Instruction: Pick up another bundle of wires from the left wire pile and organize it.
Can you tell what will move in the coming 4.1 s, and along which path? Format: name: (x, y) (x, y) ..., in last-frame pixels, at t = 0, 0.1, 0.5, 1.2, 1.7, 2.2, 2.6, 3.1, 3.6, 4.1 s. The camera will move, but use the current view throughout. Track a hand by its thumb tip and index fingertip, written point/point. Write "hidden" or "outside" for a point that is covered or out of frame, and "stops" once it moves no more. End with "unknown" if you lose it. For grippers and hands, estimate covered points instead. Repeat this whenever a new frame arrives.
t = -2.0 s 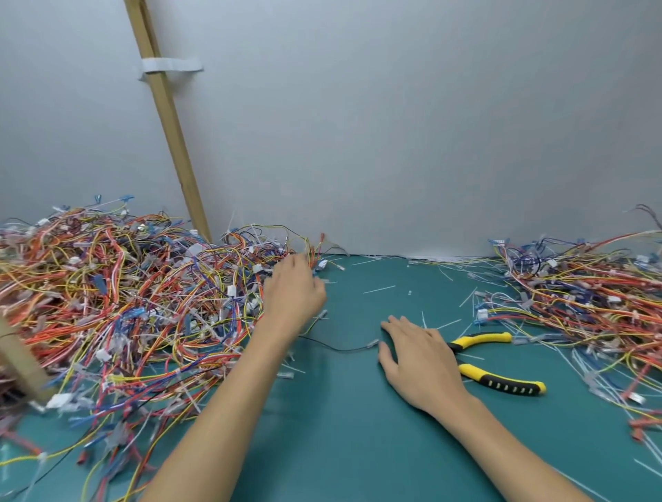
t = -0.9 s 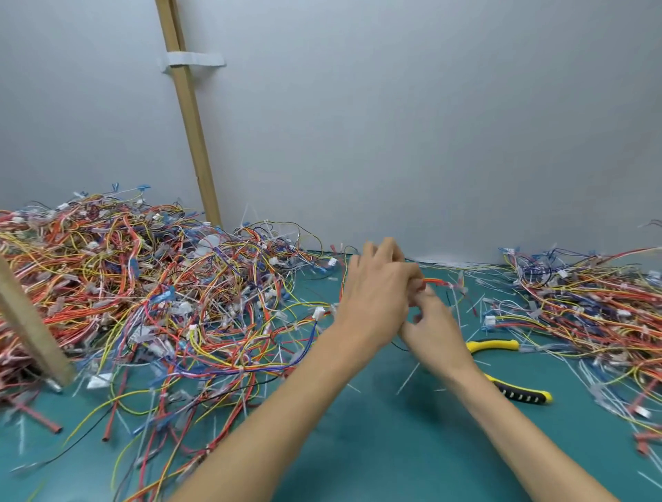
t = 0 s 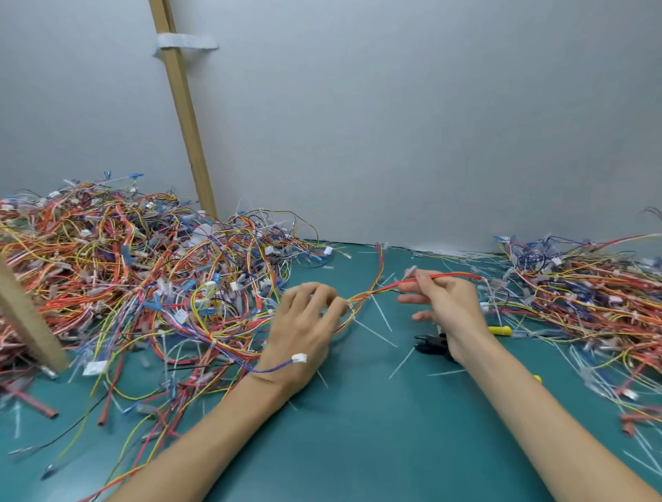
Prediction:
red and yellow wire bundle: (362, 296) (366, 292) (369, 291) (375, 301) (368, 294) (365, 309) (363, 296) (373, 279) (387, 282) (392, 292)
left hand: (325, 308)/(332, 310) (325, 303)/(324, 310) (312, 291)/(310, 294) (362, 313)/(343, 332) (374, 322)/(371, 336) (397, 363)/(414, 347) (367, 381)/(393, 374) (327, 346)/(331, 343) (279, 314)/(289, 309) (260, 307)/(273, 310)
right hand: (416, 271)/(404, 279) (422, 268)/(409, 275) (437, 274)/(426, 280) (404, 286)/(411, 282) (385, 291)/(400, 297) (375, 306)/(383, 302) (416, 274)/(424, 273) (454, 253)/(456, 256) (476, 251)/(472, 247) (490, 269)/(478, 259)

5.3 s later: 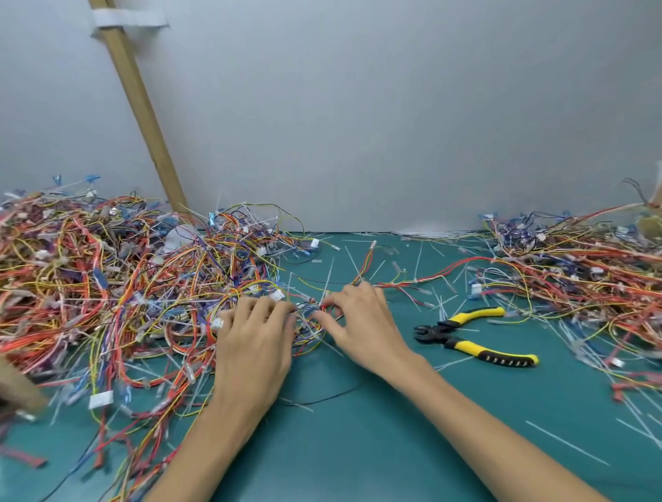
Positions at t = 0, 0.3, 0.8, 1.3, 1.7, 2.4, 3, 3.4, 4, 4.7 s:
red and yellow wire bundle: (352, 291) (347, 292) (346, 301) (369, 284) (371, 287) (379, 304) (376, 298) (398, 291) (464, 238) (454, 205)
left hand: (289, 317)/(287, 315) (306, 320)/(307, 318) (249, 302)/(253, 299) (238, 298)/(230, 277) (319, 295)/(313, 281) (270, 311)/(271, 307) (294, 288)/(290, 297) (227, 265)/(228, 266) (228, 272)/(229, 272) (399, 319)/(402, 325)
right hand: (311, 307)/(317, 302) (313, 310)/(314, 304) (346, 301)/(346, 296) (372, 276)/(371, 273) (374, 287)/(376, 282) (389, 302)/(394, 296) (385, 293)/(387, 287) (400, 284)/(399, 283) (489, 215)/(482, 222) (495, 181)/(496, 174)

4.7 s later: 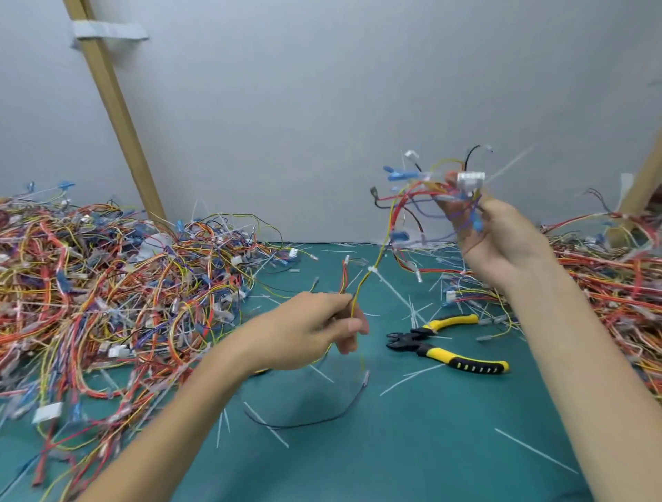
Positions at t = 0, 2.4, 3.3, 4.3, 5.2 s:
red and yellow wire bundle: (414, 207) (347, 232) (370, 245) (310, 256) (348, 332)
left hand: (362, 321)/(367, 329) (367, 300)/(369, 303) (344, 263)/(360, 270) (256, 260)/(272, 256) (369, 303)/(354, 296)
right hand: (455, 185)/(452, 177) (391, 263)/(380, 259) (432, 288)/(440, 293) (571, 264)/(560, 254) (515, 236)/(508, 226)

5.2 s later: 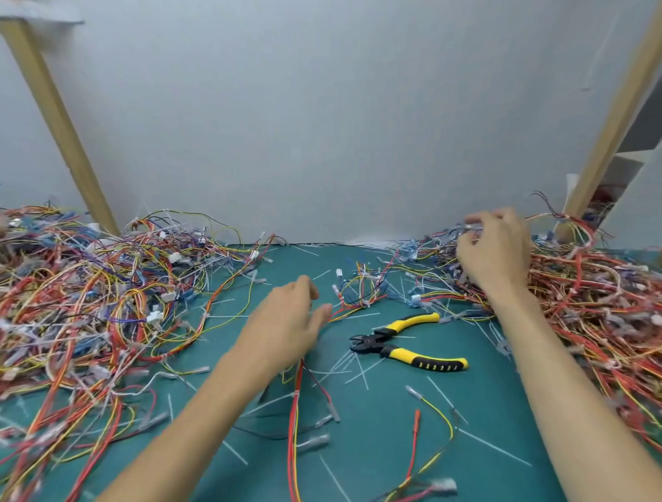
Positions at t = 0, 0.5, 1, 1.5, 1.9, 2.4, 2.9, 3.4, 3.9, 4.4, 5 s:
red and yellow wire bundle: (310, 336) (304, 349) (308, 347) (324, 320) (345, 339) (341, 344) (338, 348) (343, 344) (345, 339) (344, 337) (349, 350)
left hand: (331, 306)/(316, 298) (314, 314)/(313, 319) (346, 310)/(324, 320) (338, 281)/(346, 305) (368, 320)/(380, 325) (335, 294)/(355, 297) (339, 298)/(361, 299) (340, 297)/(358, 297) (346, 306)/(362, 302) (350, 311)/(369, 314) (369, 339)/(382, 309)
right hand: (473, 234)/(466, 225) (449, 275)/(444, 261) (428, 271)/(427, 282) (373, 281)/(357, 300) (371, 293)/(371, 264) (388, 308)/(377, 261) (389, 305)/(376, 258) (389, 305)/(375, 259) (391, 303)/(383, 260) (392, 286)/(391, 261) (383, 278)/(379, 259)

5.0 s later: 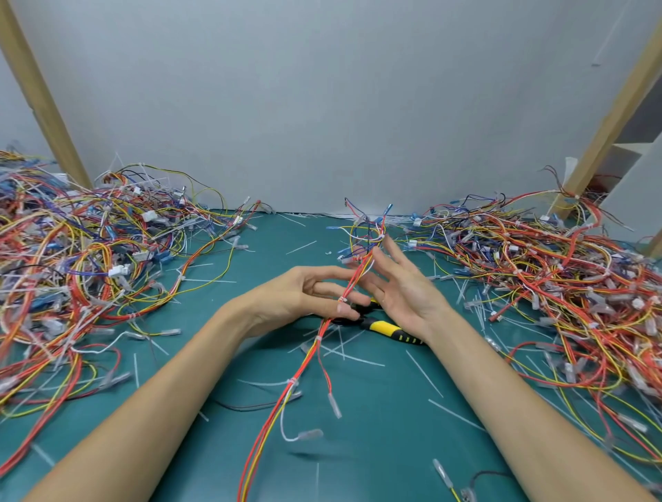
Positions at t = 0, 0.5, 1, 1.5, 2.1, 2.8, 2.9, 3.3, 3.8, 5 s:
red and yellow wire bundle: (329, 321) (319, 295) (304, 283) (281, 281) (298, 292) (309, 295) (308, 295) (313, 295) (367, 262) (402, 278)
left hand: (350, 310)/(366, 281) (304, 215)/(348, 230) (269, 194)/(324, 213) (309, 236)/(314, 214) (314, 234)/(311, 210) (305, 242)/(298, 221) (305, 241)/(297, 225) (287, 228)/(311, 240) (325, 303)/(347, 319) (321, 315)/(334, 342)
right hand: (369, 249)/(367, 231) (388, 242)/(371, 231) (335, 255)/(319, 270) (325, 251)/(284, 293) (322, 256)/(275, 295) (345, 249)/(296, 271) (345, 249)/(296, 270) (359, 230)/(310, 241) (426, 207)/(393, 212) (441, 216)/(403, 228)

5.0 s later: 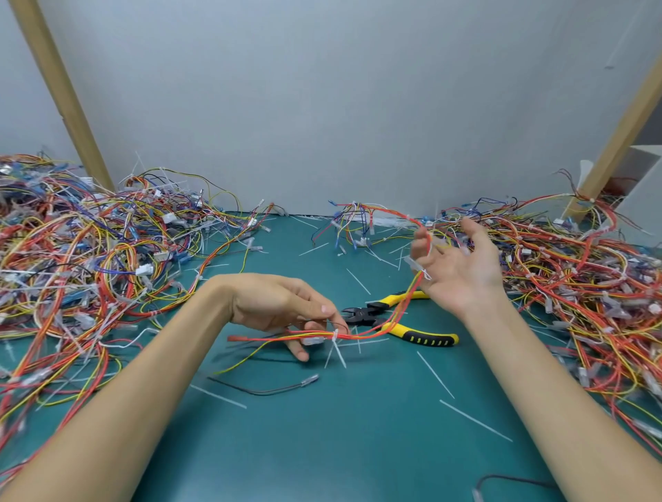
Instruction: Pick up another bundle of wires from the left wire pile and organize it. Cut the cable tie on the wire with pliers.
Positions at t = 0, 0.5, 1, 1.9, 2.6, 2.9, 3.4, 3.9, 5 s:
red and yellow wire bundle: (414, 279) (392, 280) (279, 311) (280, 306) (275, 310) (273, 307) (272, 314) (272, 321) (298, 312)
yellow and black cutting pliers: (395, 318) (395, 318) (395, 318) (395, 318) (394, 315) (387, 298) (407, 261) (381, 291) (399, 278)
left hand: (334, 315)/(347, 341) (323, 285)/(313, 295) (283, 213)/(306, 238) (292, 237)/(301, 234) (279, 250)/(286, 246) (277, 252)/(285, 249) (282, 252)/(287, 256) (288, 253)/(292, 270) (311, 259)/(321, 263)
right hand: (453, 218)/(416, 230) (406, 220)/(378, 211) (281, 313)/(253, 301) (359, 294)/(361, 302) (389, 337)/(379, 291) (385, 313)/(386, 298) (400, 267)/(406, 271) (385, 315)/(394, 297) (410, 306)/(417, 294)

